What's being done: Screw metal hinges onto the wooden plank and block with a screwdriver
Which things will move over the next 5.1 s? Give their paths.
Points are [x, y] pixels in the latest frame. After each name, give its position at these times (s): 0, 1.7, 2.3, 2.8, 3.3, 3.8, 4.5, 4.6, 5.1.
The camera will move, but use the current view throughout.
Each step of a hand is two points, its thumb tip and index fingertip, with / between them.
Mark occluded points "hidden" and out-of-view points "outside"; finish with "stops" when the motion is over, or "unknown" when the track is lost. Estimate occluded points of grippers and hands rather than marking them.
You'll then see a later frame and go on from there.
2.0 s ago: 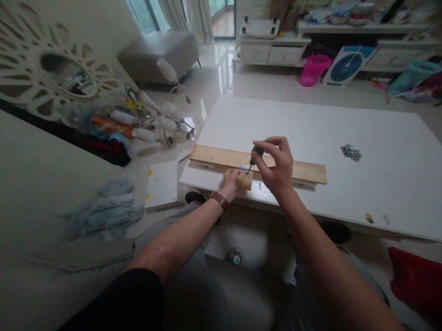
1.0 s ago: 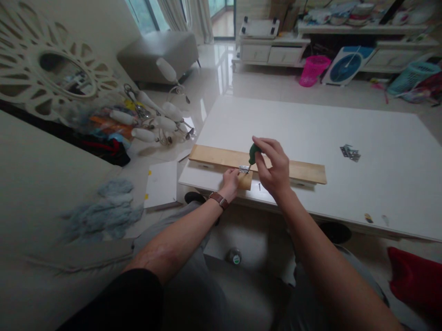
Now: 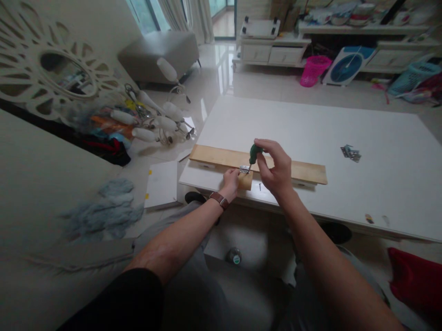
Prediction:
right hand: [258, 154]/[252, 144] [255, 155]/[254, 143] [258, 156]/[253, 142] [262, 156]/[255, 134] [260, 157]/[256, 134] [262, 156]/[254, 138] [257, 155]/[258, 144] [259, 156]/[257, 143] [260, 156]/[261, 145]

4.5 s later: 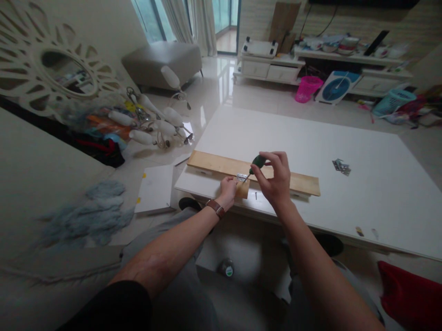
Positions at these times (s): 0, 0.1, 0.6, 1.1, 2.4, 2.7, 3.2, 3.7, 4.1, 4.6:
green-handled screwdriver: [256, 166] [255, 166] [256, 166] [275, 172] [271, 177] [273, 176] [277, 177] [274, 180] stops
left hand: [239, 181]/[236, 179] [239, 182]/[236, 179] [239, 181]/[237, 179] [240, 179]/[236, 179] [261, 221]/[262, 215] [260, 221]/[262, 214] [260, 220]/[262, 200] stops
right hand: [255, 165]/[257, 154] [257, 166]/[256, 153] [258, 166]/[260, 156] [277, 172]/[282, 161] [274, 175]/[276, 167] [275, 174]/[279, 166] [280, 174]/[286, 164] [278, 177]/[281, 168] stops

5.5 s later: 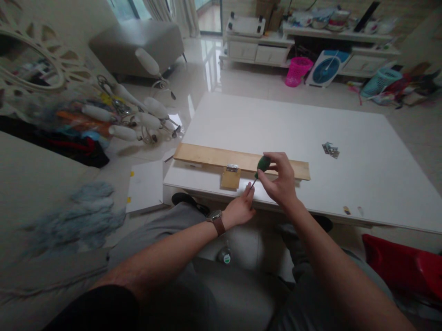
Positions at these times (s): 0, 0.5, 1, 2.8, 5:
green-handled screwdriver: [260, 169] [260, 170] [258, 172] [256, 157] [232, 151]
small dark screw: [250, 188] [249, 188] [249, 188] hidden [226, 172]
right hand: [261, 171]/[260, 155] [260, 173]/[259, 158] [259, 175]/[258, 161] [257, 161]/[269, 143] [234, 153]/[231, 135]

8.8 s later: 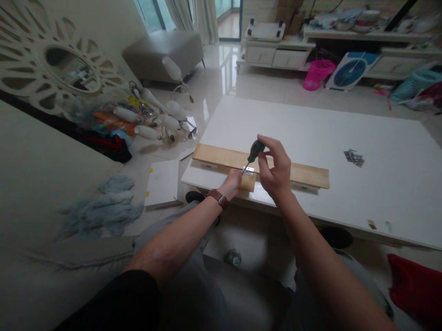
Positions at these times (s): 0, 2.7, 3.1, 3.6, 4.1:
right hand: [262, 154]/[254, 137] [253, 156]/[249, 141] [251, 156]/[245, 140] [252, 155]/[247, 140] [254, 155]/[248, 136]

